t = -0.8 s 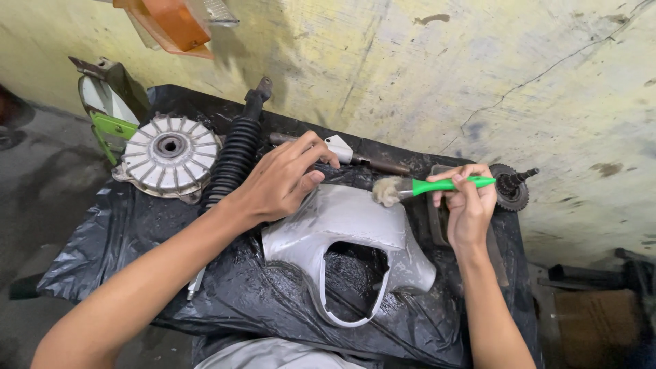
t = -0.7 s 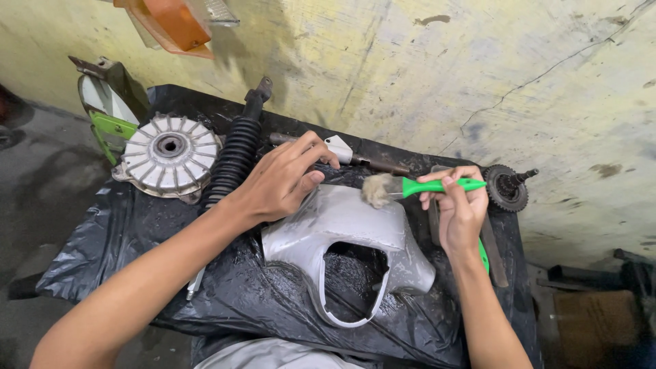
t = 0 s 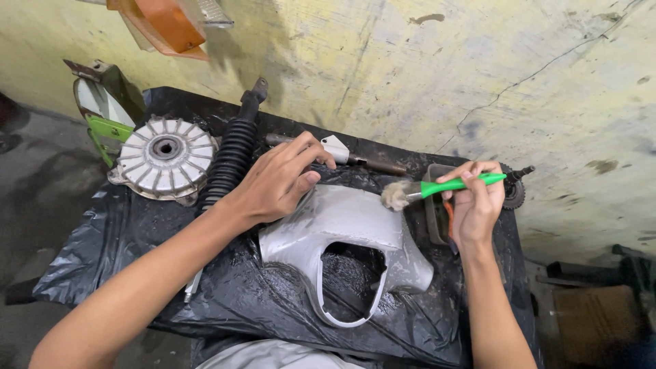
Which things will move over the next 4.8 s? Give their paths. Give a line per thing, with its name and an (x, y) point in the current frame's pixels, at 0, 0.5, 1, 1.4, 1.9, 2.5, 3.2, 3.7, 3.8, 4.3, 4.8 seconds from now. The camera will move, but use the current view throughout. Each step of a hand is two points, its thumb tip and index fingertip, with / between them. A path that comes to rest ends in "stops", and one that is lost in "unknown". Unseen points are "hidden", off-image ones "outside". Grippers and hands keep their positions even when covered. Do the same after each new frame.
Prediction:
green-handled paintbrush: (439, 188) (385, 193) (404, 189) (429, 199) (399, 192) (401, 190) (419, 194) (406, 190) (409, 190) (418, 192) (401, 192)
right hand: (467, 172)/(475, 174) (413, 187)/(418, 187) (427, 180)/(439, 182) (453, 183)/(464, 186) (423, 182)/(432, 185) (425, 182)/(434, 186) (442, 181)/(453, 186) (429, 181)/(439, 185) (433, 180)/(442, 186) (438, 180)/(448, 188) (422, 186)/(432, 190)

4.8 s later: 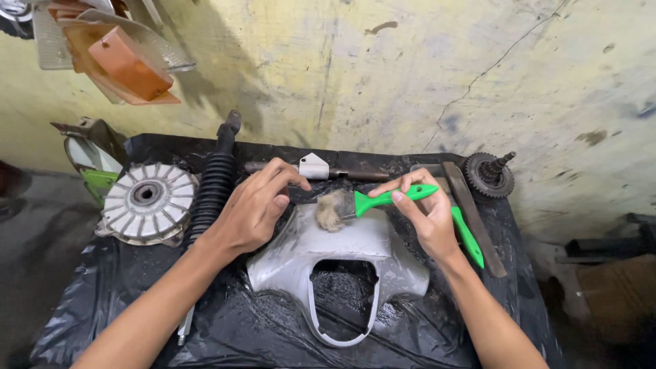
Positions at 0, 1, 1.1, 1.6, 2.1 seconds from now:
green-handled paintbrush: (373, 202) (348, 203) (366, 199) (350, 204) (418, 197)
right hand: (392, 193)/(404, 195) (368, 202)/(378, 198) (387, 192)/(397, 191) (366, 203)/(378, 198) (441, 179)/(452, 176)

